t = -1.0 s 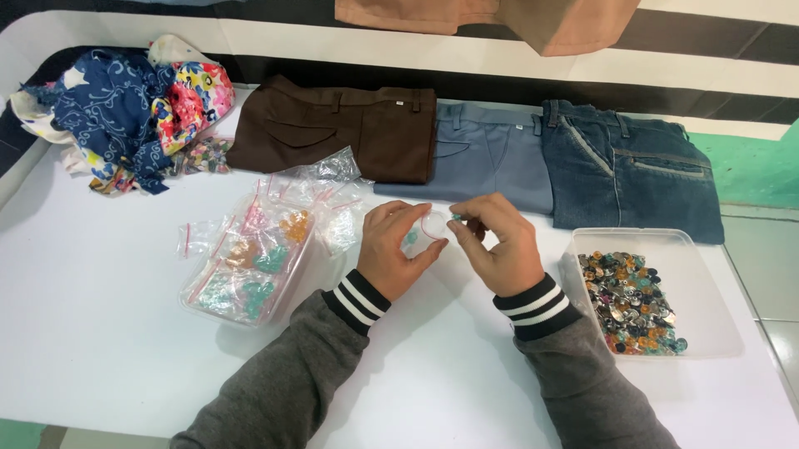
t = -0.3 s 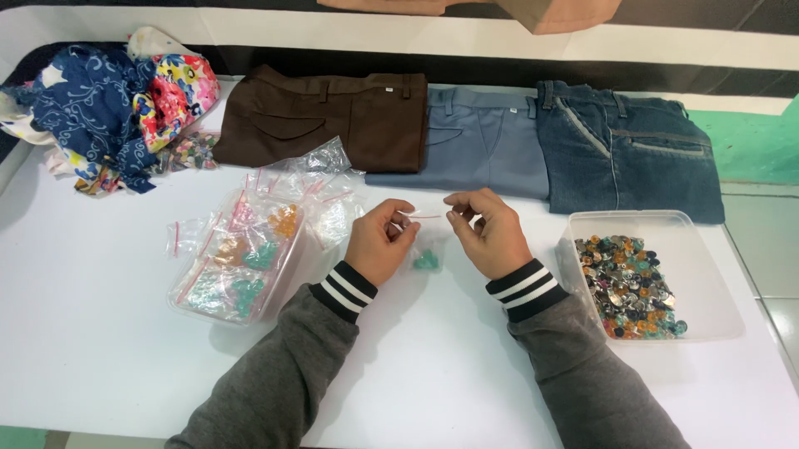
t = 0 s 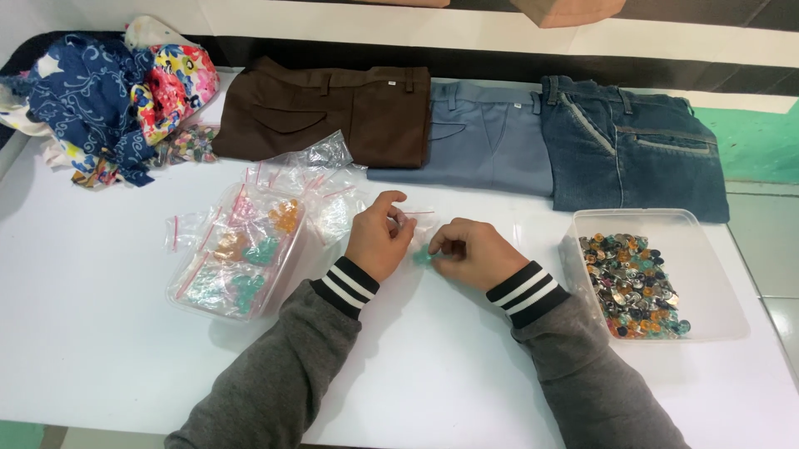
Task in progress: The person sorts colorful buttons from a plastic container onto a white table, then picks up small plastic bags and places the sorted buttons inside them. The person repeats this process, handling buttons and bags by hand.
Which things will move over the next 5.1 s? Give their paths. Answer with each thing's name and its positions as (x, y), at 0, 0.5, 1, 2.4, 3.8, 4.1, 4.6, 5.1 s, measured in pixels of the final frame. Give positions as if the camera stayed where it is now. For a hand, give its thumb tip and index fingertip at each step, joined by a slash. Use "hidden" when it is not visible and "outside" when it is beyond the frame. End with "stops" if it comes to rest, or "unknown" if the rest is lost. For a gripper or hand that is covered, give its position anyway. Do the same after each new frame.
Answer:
small clear zip bag with teal buttons: (421, 241) (420, 240) (424, 239) (422, 235) (424, 236) (426, 240) (431, 261) (419, 288)
left hand: (411, 223)/(404, 202) (414, 227)/(409, 204) (412, 226)/(410, 203) (411, 229)/(413, 201) (410, 230)/(413, 201) (412, 235)/(414, 202) (415, 245)/(415, 232) (395, 271)/(393, 269)
right hand: (439, 261)/(434, 251) (430, 260)/(424, 253) (441, 256)/(438, 241) (442, 246)/(436, 242) (426, 251)/(428, 216) (425, 247)/(430, 219) (437, 269)/(439, 261) (426, 292)/(429, 288)

